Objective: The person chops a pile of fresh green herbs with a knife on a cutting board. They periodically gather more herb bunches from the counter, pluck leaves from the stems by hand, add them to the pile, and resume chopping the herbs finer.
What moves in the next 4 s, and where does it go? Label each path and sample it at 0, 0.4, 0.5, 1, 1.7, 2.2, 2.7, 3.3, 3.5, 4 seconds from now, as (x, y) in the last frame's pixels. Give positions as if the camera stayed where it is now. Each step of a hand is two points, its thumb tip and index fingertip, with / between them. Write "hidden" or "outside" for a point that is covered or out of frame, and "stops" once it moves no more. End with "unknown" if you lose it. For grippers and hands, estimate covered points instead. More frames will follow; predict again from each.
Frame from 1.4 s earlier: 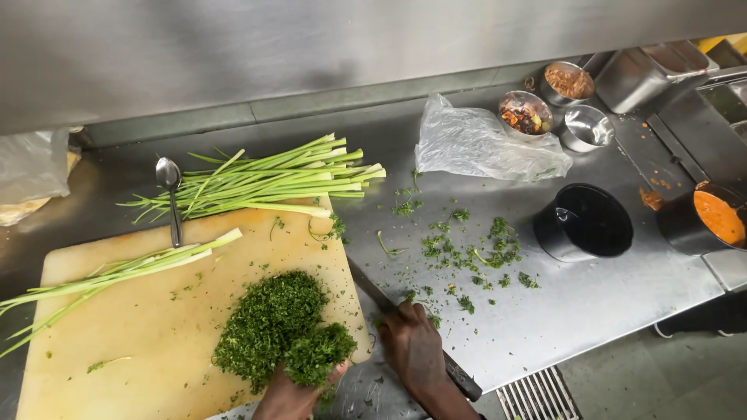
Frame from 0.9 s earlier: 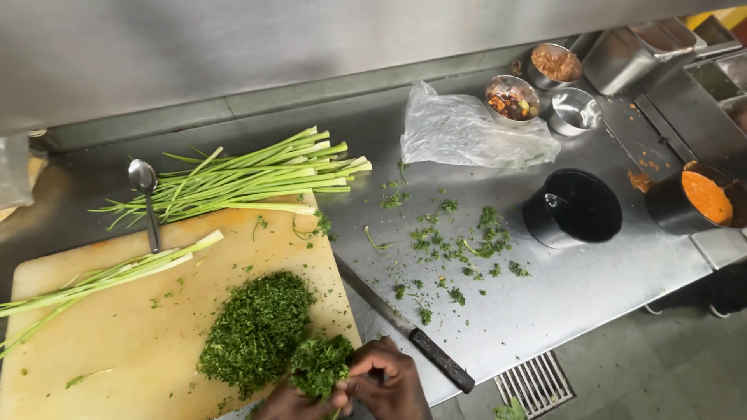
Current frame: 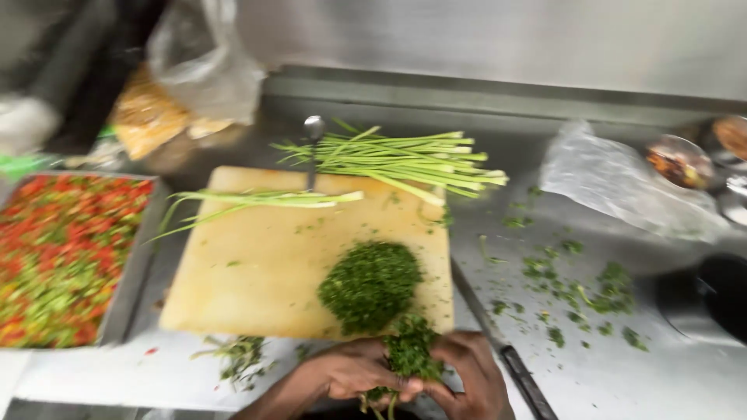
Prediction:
bunch of leafy green herbs: (411, 354) (282, 298) (274, 292) (327, 290) (324, 295) (319, 298) (311, 299) (323, 293) (334, 288) (337, 297)
black-handled knife: (500, 342) (500, 342) (500, 342) (500, 342) (500, 342) (500, 342) (500, 342) (500, 342) (500, 342) (471, 359)
left hand: (415, 387)/(412, 392) (292, 334)/(268, 338) (284, 321)/(256, 330) (332, 311)/(329, 303) (319, 309)/(330, 263) (323, 296)/(317, 284) (327, 304)/(321, 290) (338, 302)/(331, 285) (339, 300)/(332, 285) (346, 306)/(347, 295)
right hand: (416, 379)/(427, 350) (312, 343)/(322, 290) (308, 330)/(319, 277) (328, 289)/(320, 272) (340, 293)/(333, 286) (336, 297)/(329, 282) (330, 297)/(322, 294) (352, 294)/(344, 288) (479, 327)/(491, 306) (477, 375)/(469, 374)

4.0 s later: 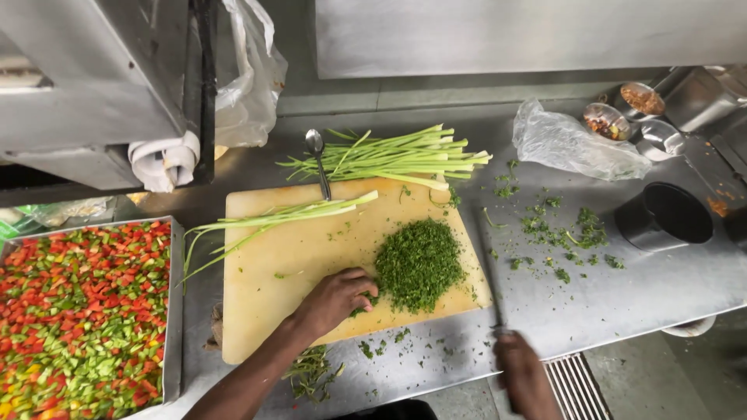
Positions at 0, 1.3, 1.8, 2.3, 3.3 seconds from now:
bunch of leafy green herbs: (364, 302) (370, 309) hidden hidden (373, 323)
black-handled knife: (500, 321) (393, 329) (373, 329) (352, 329) (391, 350)
left hand: (375, 309)/(373, 299) (380, 311)/(379, 301) (312, 234)/(312, 226) (342, 316)/(341, 312) (366, 314)/(378, 316)
right hand: (501, 336)/(491, 339) (411, 350)/(425, 345) unknown

